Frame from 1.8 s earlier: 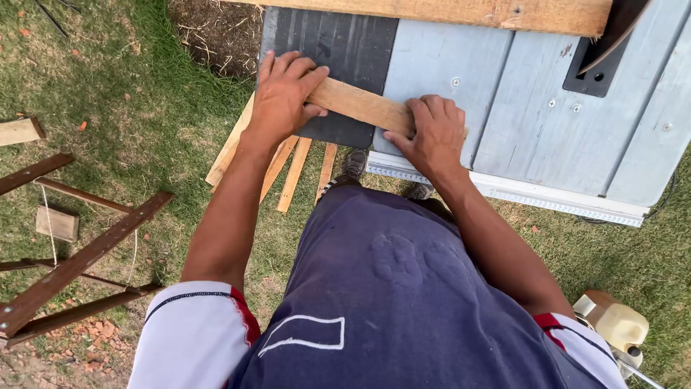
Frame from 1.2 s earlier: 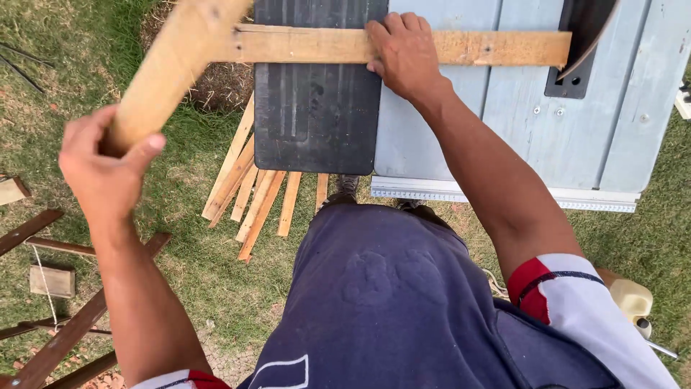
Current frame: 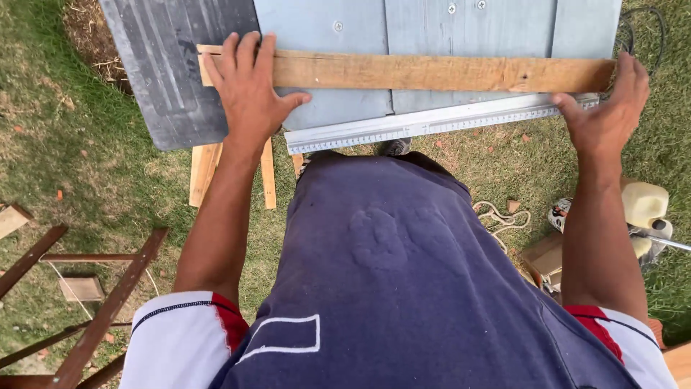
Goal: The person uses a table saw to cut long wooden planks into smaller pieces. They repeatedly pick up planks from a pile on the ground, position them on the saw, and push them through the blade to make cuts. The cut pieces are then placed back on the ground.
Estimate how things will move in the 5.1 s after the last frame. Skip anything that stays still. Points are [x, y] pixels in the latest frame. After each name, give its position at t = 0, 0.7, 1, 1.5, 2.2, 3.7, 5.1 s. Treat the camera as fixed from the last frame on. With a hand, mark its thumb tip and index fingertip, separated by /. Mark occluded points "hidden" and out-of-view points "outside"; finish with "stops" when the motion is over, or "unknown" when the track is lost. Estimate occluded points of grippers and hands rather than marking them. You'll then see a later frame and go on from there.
wooden plank with nail holes: [408, 71] [477, 65] [465, 57] [497, 7] outside outside outside
left hand: [311, 101]/[270, 38] [348, 97]/[294, 45] [314, 95]/[252, 53] [351, 40]/outside [349, 36]/outside [344, 24]/outside [344, 20]/outside
right hand: [549, 90]/[629, 55] [612, 58]/[677, 34] [600, 62]/[684, 8] [643, 19]/outside [636, 2]/outside outside outside

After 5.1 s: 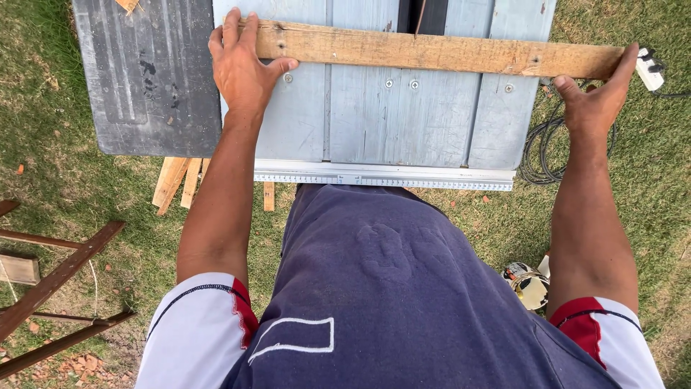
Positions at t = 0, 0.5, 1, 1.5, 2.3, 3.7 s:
wooden plank with nail holes: [429, 52] [429, 50] [430, 43] [431, 41] [433, 35] [430, 30]
left hand: [298, 63]/[253, 17] [298, 59]/[252, 14] [298, 55]/[251, 8] [298, 52]/[253, 6] [297, 49]/[252, 0] [298, 44]/outside
right hand: [554, 76]/[638, 44] [556, 72]/[637, 39] [555, 62]/[641, 35] [558, 65]/[641, 31] [561, 61]/[642, 23] [565, 50]/[617, 8]

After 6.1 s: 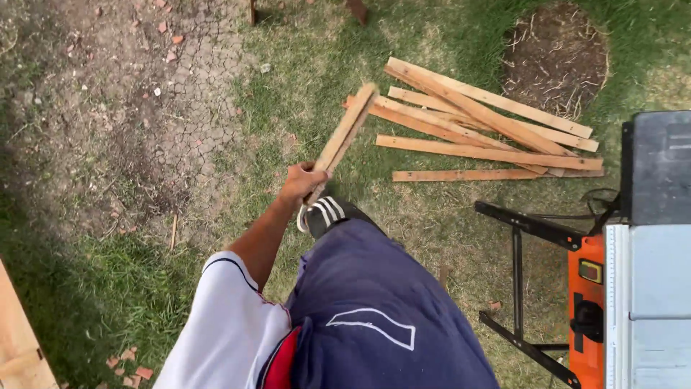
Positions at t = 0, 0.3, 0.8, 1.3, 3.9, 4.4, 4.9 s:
short wooden plank piece: [341, 135] [210, 49] outside outside hidden outside outside
wooden plank with nail holes: [350, 138] [236, 60] outside outside hidden outside outside
short wooden plank piece with a knot: hidden [413, 203] outside outside hidden outside outside
long stacked wooden planks: hidden hidden hidden hidden [467, 89] [462, 45] outside
left hand: [331, 174]/[321, 165] [225, 108]/[220, 104] outside outside unknown
right hand: [440, 355]/[441, 359] [418, 236]/[407, 237] outside outside [410, 110]/[415, 126] unknown

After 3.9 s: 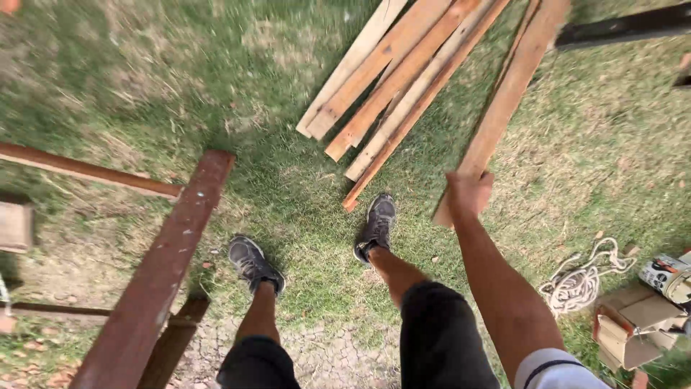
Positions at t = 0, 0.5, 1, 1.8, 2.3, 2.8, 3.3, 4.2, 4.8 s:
long stacked wooden planks: [507, 97] [538, 172] [622, 381] outside outside outside outside outside outside

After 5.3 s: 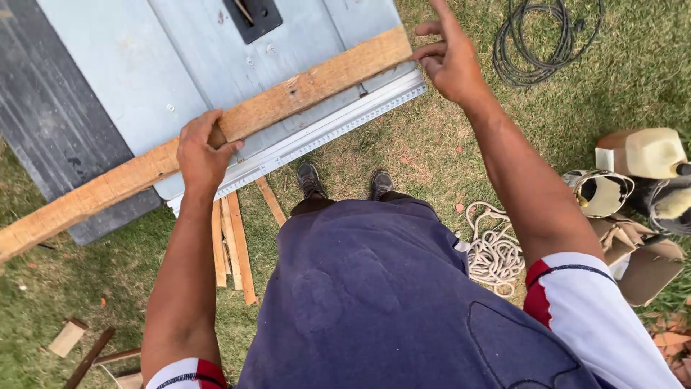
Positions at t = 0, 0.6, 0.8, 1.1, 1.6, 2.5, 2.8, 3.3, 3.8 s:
short wooden plank piece with a knot: [315, 86] [320, 85] [319, 90] [310, 93] [323, 83] [360, 28] [364, 7] outside outside
long stacked wooden planks: [178, 155] [196, 151] [197, 152] [180, 160] [147, 170] [178, 128] [174, 102] [172, 89] [174, 79]
left hand: [241, 147]/[220, 113] [240, 149]/[219, 115] [240, 149]/[221, 116] [244, 149]/[223, 117] [199, 171]/[166, 144] [206, 130]/[166, 117] [200, 110]/[161, 93] [197, 95]/[159, 79] [197, 87]/[156, 72]
right hand: [427, 65]/outside [409, 71]/[431, 13] [403, 74]/[412, 19] [390, 76]/[378, 39] [386, 73]/[374, 30] [425, 9]/outside outside outside outside

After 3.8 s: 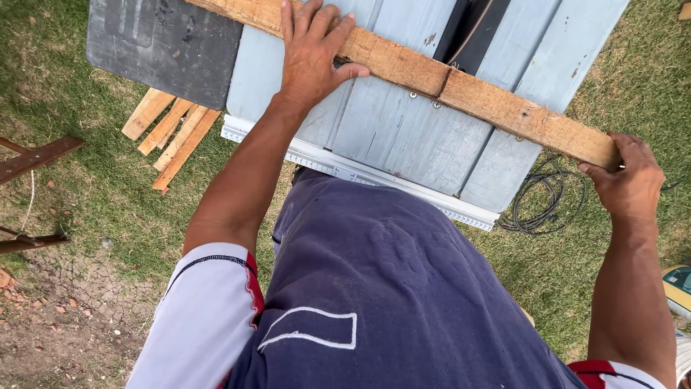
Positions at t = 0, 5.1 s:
short wooden plank piece with a knot: [531, 120] [341, 256]
long stacked wooden planks: [365, 49] [253, 112]
left hand: [373, 73]/[350, 17] [300, 201]/[290, 158]

